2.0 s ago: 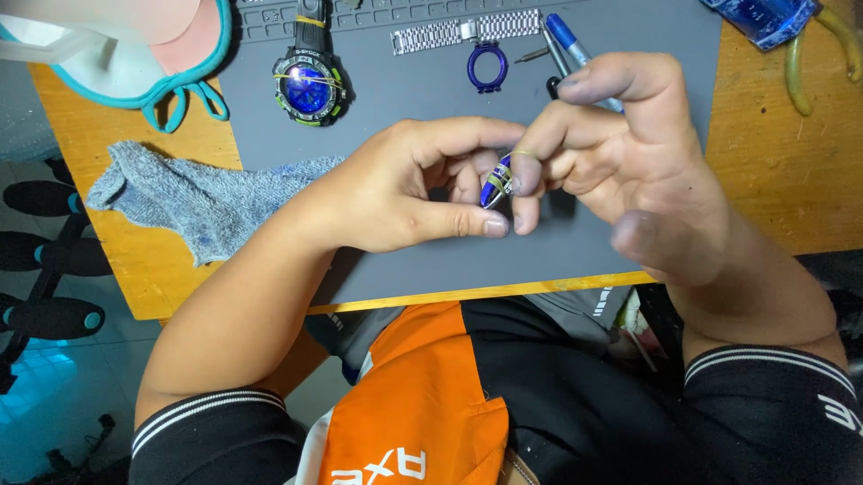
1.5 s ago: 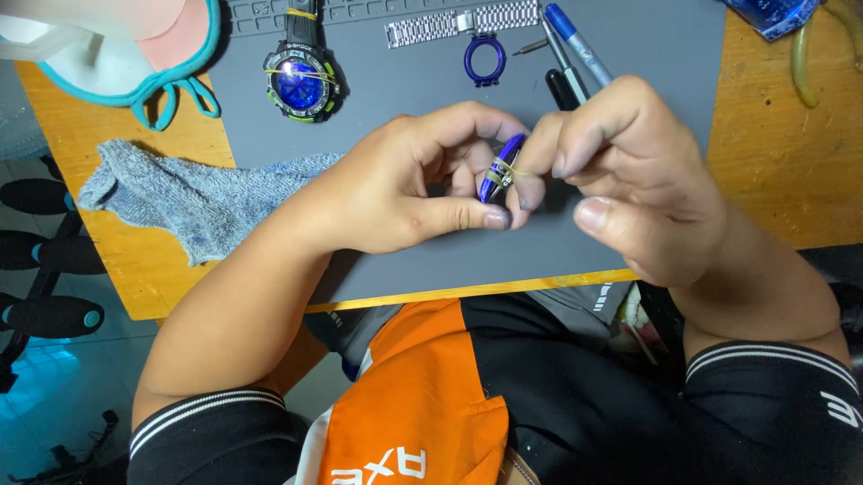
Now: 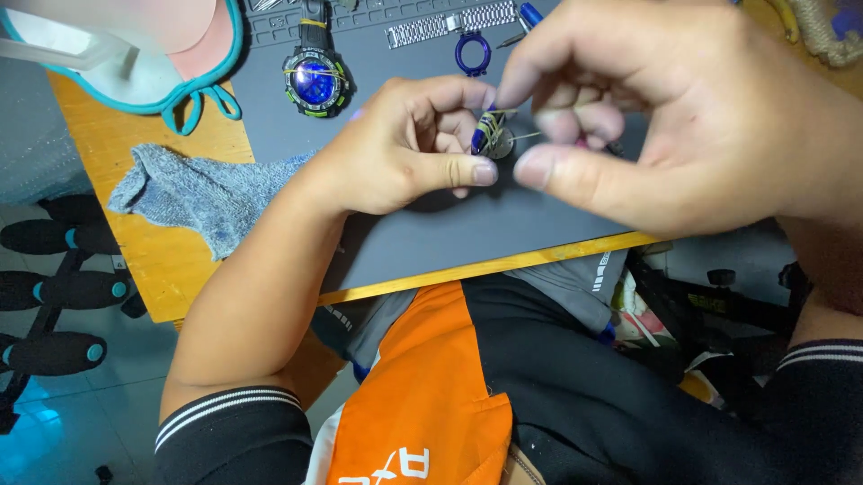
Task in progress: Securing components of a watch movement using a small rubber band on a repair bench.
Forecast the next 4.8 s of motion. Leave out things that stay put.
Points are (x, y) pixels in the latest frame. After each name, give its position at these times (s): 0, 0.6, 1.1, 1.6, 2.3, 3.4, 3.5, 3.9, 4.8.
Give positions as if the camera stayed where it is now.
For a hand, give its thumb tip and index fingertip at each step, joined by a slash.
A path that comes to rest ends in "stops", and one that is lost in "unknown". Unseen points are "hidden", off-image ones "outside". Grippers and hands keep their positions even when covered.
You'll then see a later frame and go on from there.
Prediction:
purple rectangular watch case: (487, 131) (457, 195) (455, 184) (480, 84) (491, 101) (468, 49) (468, 48) (485, 68) (485, 71)
small yellow rubber band: (512, 129) (484, 153) (461, 172) (484, 83) (502, 96) (466, 53) (464, 52) (482, 71) (483, 74)
left hand: (492, 181)/(505, 122) (436, 225)/(487, 226) (420, 187)/(475, 200) (465, 98)/(469, 10) (488, 124)/(495, 59) (469, 87)/(458, 10) (469, 87)/(457, 9) (487, 109)/(477, 30) (503, 121)/(459, 54)
right hand: (523, 163)/(510, 101) (487, 295)/(444, 235) (493, 286)/(492, 235) (480, 191)/(478, 156) (503, 126)/(508, 133) (517, 113)/(487, 107) (516, 112)/(491, 107) (555, 81)/(576, 47) (499, 92)/(524, 75)

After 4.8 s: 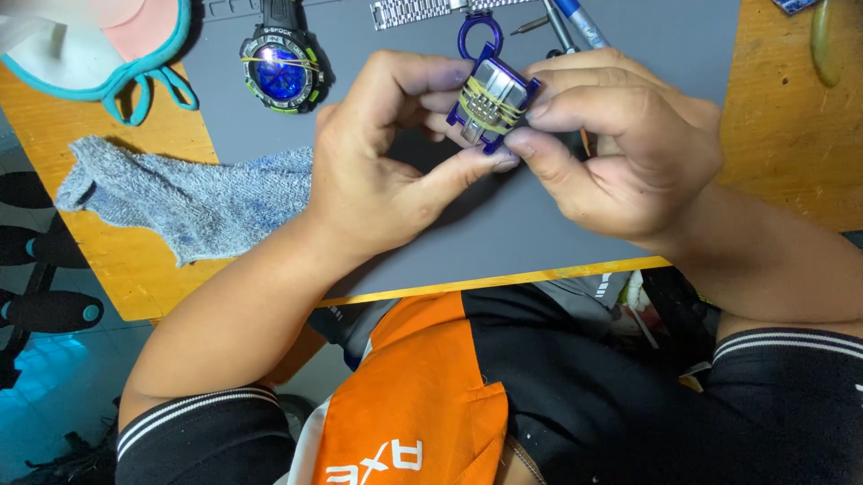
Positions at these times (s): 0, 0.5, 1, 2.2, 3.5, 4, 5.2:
purple rectangular watch case: (492, 101) (491, 104) (502, 112) (502, 129) (479, 156) (496, 145) (484, 154)
small yellow rubber band: (489, 105) (490, 106) (499, 117) (499, 143) (478, 160) (499, 155) (484, 156)
left hand: (511, 167)/(459, 78) (512, 171)/(460, 90) (507, 163)/(489, 84) (498, 176)/(473, 129) (475, 109)/(490, 127) (480, 144)/(496, 116) (479, 127)/(457, 121)
right hand: (508, 128)/(543, 111) (509, 130)/(540, 105) (506, 131)/(541, 96) (513, 151)/(519, 125) (482, 205)/(497, 148) (483, 203)/(516, 147) (489, 203)/(517, 200)

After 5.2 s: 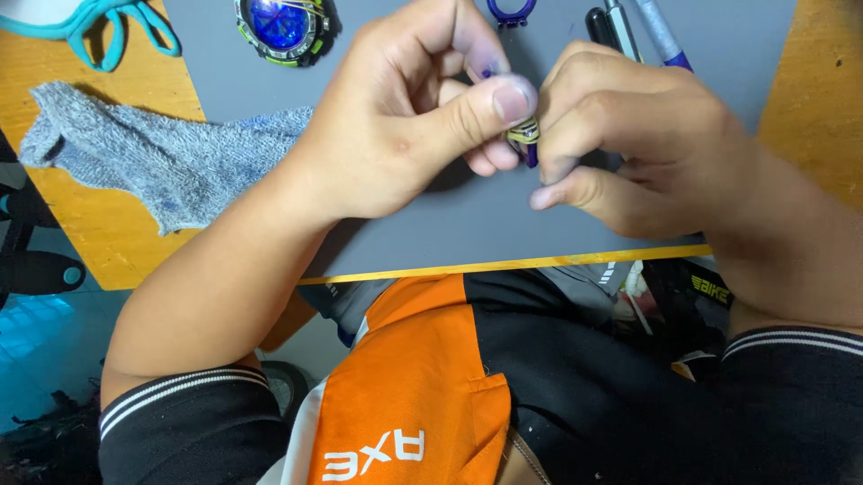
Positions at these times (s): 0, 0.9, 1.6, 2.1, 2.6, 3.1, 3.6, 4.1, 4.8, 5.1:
purple rectangular watch case: (523, 129) (482, 20) outside (491, 2) (516, 30) (528, 82) (526, 77) (527, 79) (524, 89) (525, 90)
small yellow rubber band: (523, 132) (477, 14) outside (483, 13) (512, 47) (529, 93) (527, 87) (527, 89) (524, 98) (526, 99)
left hand: (525, 97)/(496, 89) outside outside (467, 49)/outside (517, 97)/outside (543, 150)/(539, 15) (542, 145)/(531, 13) (550, 144)/(529, 20) (554, 155)/(534, 32) (555, 159)/(531, 35)
right hand: (522, 186)/(554, 185) (647, 4)/(699, 42) (612, 71)/outside unknown

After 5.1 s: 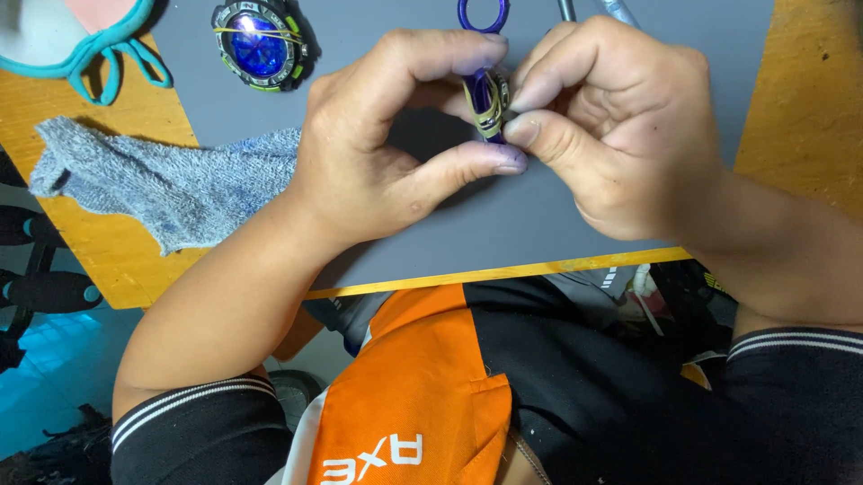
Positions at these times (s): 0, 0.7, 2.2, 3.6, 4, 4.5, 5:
purple rectangular watch case: (487, 104) (481, 97) (504, 102) (525, 152) (522, 163) (522, 187) (522, 193)
small yellow rubber band: (488, 112) (482, 107) (507, 99) (529, 153) (526, 166) (526, 191) (526, 197)
left hand: (519, 170)/(484, 51) (518, 160)/(487, 49) (515, 130)/(483, 86) (502, 187)/(519, 93) (495, 196)/(527, 103) (496, 212)/(536, 131) (496, 217)/(537, 139)
right hand: (502, 120)/(528, 104) (510, 114)/(532, 99) (516, 94)/(536, 41) (523, 203)/(570, 116) (524, 227)/(563, 128) (538, 251)/(568, 157) (537, 260)/(568, 171)

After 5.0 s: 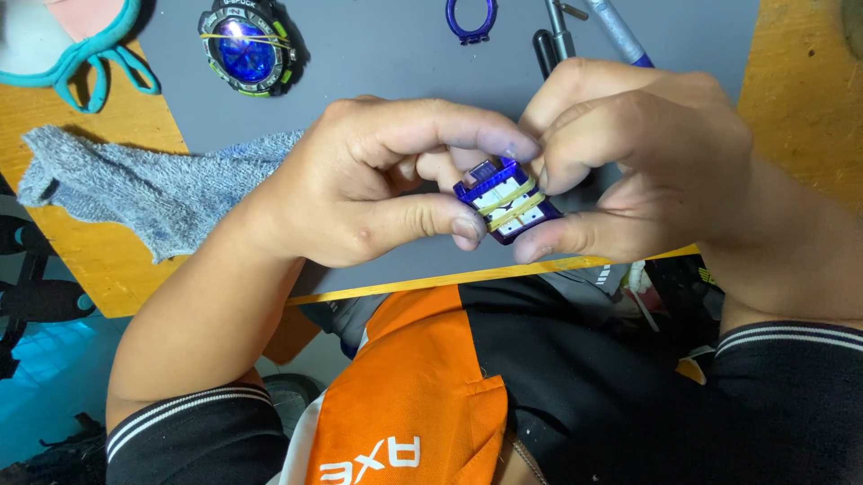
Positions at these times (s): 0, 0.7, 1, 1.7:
purple rectangular watch case: (507, 199) (514, 182) (512, 183) (510, 194)
small yellow rubber band: (511, 203) (518, 185) (516, 187) (514, 198)
left hand: (481, 224)/(520, 146) (473, 217)/(515, 113) (468, 216)/(514, 120) (471, 220)/(519, 138)
right hand: (523, 264)/(551, 177) (538, 241)/(569, 139) (533, 241)/(566, 146) (530, 244)/(562, 167)

